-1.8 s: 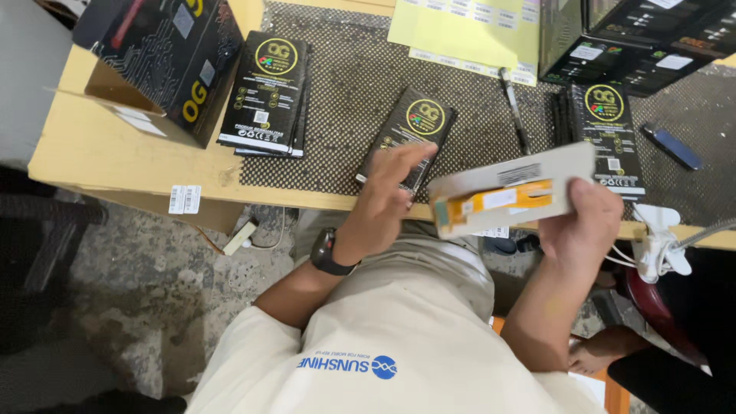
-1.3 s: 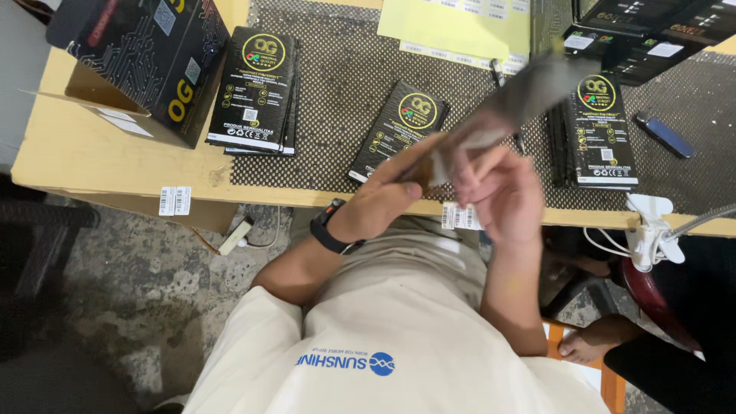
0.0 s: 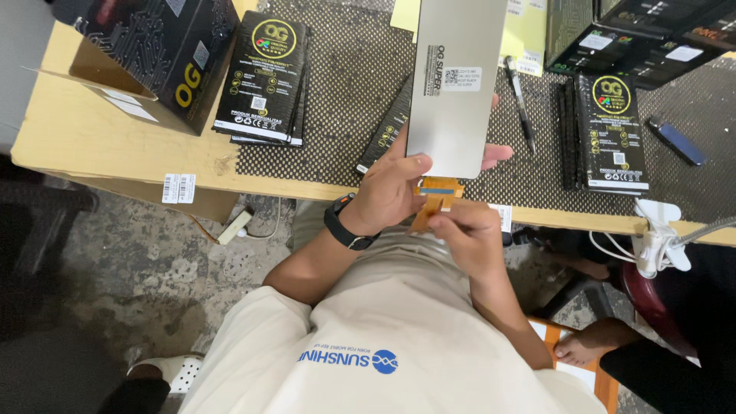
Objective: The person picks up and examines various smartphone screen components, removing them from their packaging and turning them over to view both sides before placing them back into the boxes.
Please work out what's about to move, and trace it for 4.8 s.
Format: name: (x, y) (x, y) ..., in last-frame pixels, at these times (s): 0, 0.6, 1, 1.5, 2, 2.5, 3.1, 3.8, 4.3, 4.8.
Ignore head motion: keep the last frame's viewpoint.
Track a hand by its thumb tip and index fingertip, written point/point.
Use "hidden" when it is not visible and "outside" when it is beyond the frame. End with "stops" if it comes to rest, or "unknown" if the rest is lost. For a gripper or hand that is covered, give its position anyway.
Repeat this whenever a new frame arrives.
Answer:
smartphone screen with orange flex cable: (453, 78) (431, 74) (434, 79) (445, 88) (463, 102) (467, 103) (452, 99) (449, 107) (457, 99) (514, 146)
left hand: (438, 163)/(472, 105) (425, 147)/(448, 84) (428, 159)/(456, 94) (443, 179)/(456, 117) (445, 194)/(451, 134) (440, 208)/(451, 149) (439, 177)/(447, 127) (450, 168)/(451, 124) (451, 186)/(468, 138) (449, 224)/(437, 154)
right hand: (432, 222)/(440, 240) (440, 279)/(432, 267) (433, 246)/(454, 232) (465, 233)/(513, 190) (435, 204)/(513, 148) (440, 207)/(508, 152) (472, 184)/(502, 133) (478, 185)/(500, 141) (484, 192)/(501, 151) (497, 195)/(511, 173)

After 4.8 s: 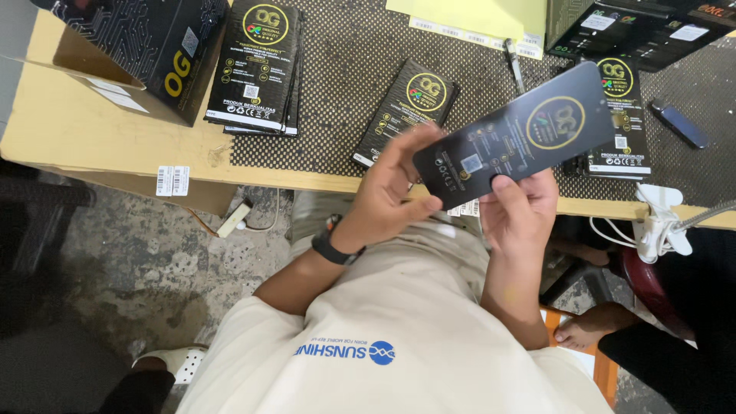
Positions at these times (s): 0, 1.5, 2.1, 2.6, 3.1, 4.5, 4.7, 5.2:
smartphone screen with orange flex cable: (514, 136) (471, 102) (504, 122) (508, 121) (497, 134) (687, 142) (686, 138) (665, 129)
clear printed protective film: (514, 136) (410, 224) (488, 213) (469, 217) (471, 221) (530, 274) (529, 273) (521, 263)
left hand: (448, 216)/(435, 145) (413, 193)/(406, 180) (410, 178)/(416, 166) (402, 158)/(396, 100) (402, 170)/(400, 114) (435, 181)/(437, 104) (441, 173)/(423, 43) (434, 158)/(418, 44)
right hand: (497, 186)/(511, 163) (418, 283)/(424, 279) (596, 229)/(579, 221) (562, 244)/(553, 237) (566, 248)/(552, 242) (701, 304)/(676, 293) (706, 301)/(674, 291) (681, 275)/(654, 290)

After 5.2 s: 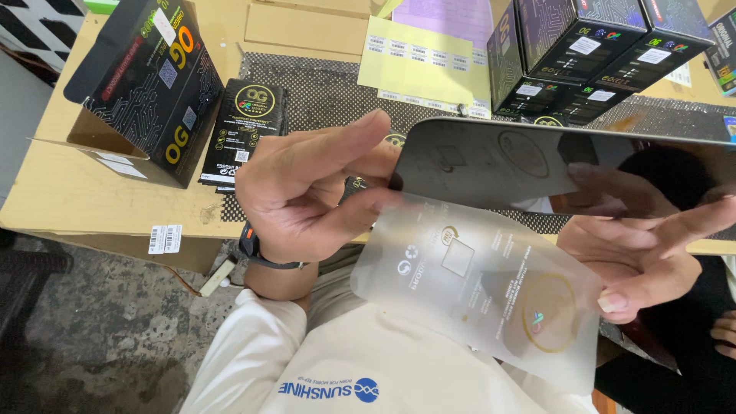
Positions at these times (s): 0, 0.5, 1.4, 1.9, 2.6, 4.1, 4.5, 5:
smartphone screen with orange flex cable: (569, 169) (485, 126) (415, 151) (414, 151) (411, 179) (420, 214) (438, 210) (389, 143)
clear printed protective film: (481, 285) (460, 209) (415, 198) (414, 161) (411, 180) (443, 195) (436, 218) (389, 143)
left hand: (394, 199)/(372, 120) (386, 160)/(375, 111) (362, 178)/(358, 146) (357, 180)/(353, 150) (358, 196)/(365, 161) (381, 206)/(392, 197) (376, 205)/(389, 194) (368, 196)/(357, 178)
right hand: (621, 289)/(604, 305) (545, 230)/(537, 230) (476, 206)/(478, 200) (481, 185)/(481, 182) (475, 192)/(475, 186) (516, 183)/(509, 183) (516, 237)/(510, 236) (382, 263)/(383, 196)

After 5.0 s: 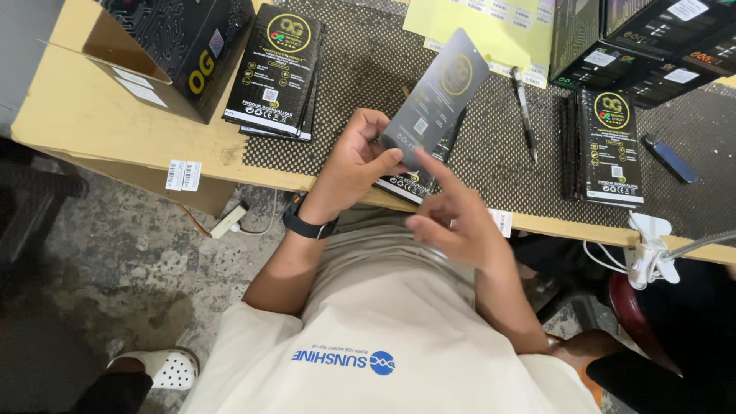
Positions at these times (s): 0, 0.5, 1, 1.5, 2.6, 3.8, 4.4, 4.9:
smartphone screen with orange flex cable: (435, 99) (437, 100) (445, 92) (449, 89) (453, 87) (453, 99) stops
clear printed protective film: (435, 99) (437, 100) (445, 92) (449, 89) (453, 87) (453, 99) stops
left hand: (402, 156)/(393, 134) (403, 159)/(393, 136) (400, 160)/(397, 119) (408, 158)/(411, 135) (403, 149)/(417, 133) (416, 170)/(426, 146) stops
right hand: (410, 229)/(421, 157) (476, 132)/(483, 87) (411, 178)/(415, 152) (411, 167)/(418, 146) (422, 164)/(428, 140) (470, 135)/(430, 129) (449, 142)/(435, 127) (444, 144)/(437, 126)

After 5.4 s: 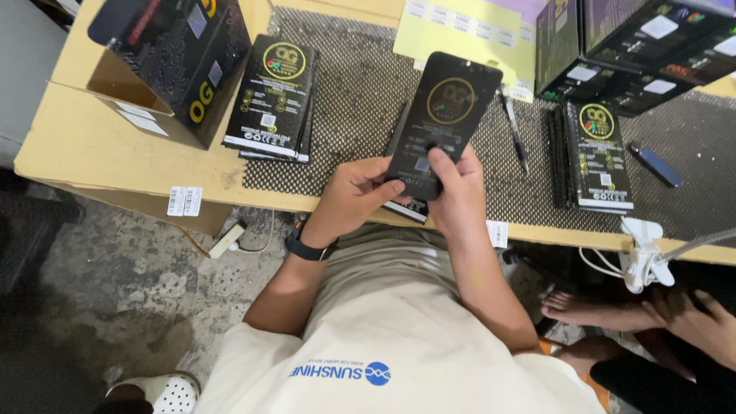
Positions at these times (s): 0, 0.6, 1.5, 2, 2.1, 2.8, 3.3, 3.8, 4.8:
smartphone screen with orange flex cable: (443, 125) (442, 123) (449, 134) (446, 131) (448, 131) (444, 127) (436, 166) (468, 144) (445, 157)
clear printed protective film: (443, 125) (442, 123) (449, 134) (446, 131) (448, 131) (444, 127) (436, 166) (468, 144) hidden
left hand: (406, 189)/(416, 166) (408, 192)/(417, 170) (411, 198)/(419, 179) (407, 199)/(417, 186) (407, 199)/(418, 185) (410, 196)/(417, 175) (417, 153)/(426, 143) (423, 193)/(429, 145) (426, 243)/(450, 186)
right hand: (436, 157)/(438, 141) (450, 140)/(446, 127) (480, 111)/(467, 107) (477, 107)/(467, 92) (491, 102)/(464, 81) (447, 161)/(467, 121) (437, 199)/(456, 162) (455, 188)/(490, 150) (560, 259)/(537, 248)

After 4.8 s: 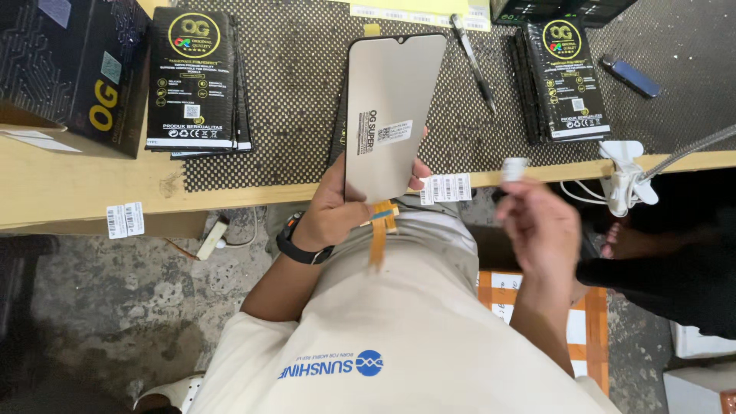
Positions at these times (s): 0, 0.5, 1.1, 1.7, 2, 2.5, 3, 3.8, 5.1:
smartphone screen with orange flex cable: (389, 117) (427, 138) (421, 140) (407, 134) (444, 142) (498, 161) (548, 159) (540, 159) (511, 185)
clear printed protective film: hidden hidden hidden hidden hidden (498, 161) (548, 159) (540, 159) (511, 185)
black OG packaging sleeve: (351, 115) (351, 115) (351, 115) (351, 115) (351, 115) (351, 115) (347, 121) (349, 143) (418, 192)
small white barcode sticker: (514, 169) (437, 145) (428, 133) (413, 128) hidden hidden hidden hidden hidden
left hand: (386, 216)/(400, 149) (392, 224)/(416, 177) (391, 221)/(417, 166) (390, 229)/(417, 166) (422, 218)/(423, 152) (450, 215)/(487, 167) (411, 182)/(391, 148) (387, 178)/(382, 136) (456, 234)/(439, 148)
right hand: (535, 201)/(510, 194) (432, 149)/(464, 152) (423, 134)/(484, 126) (472, 175)/(500, 142) (455, 242)/(471, 225) (488, 225)/(490, 167) (517, 189)/(544, 153) (513, 193)/(533, 159) (492, 232)/(518, 181)

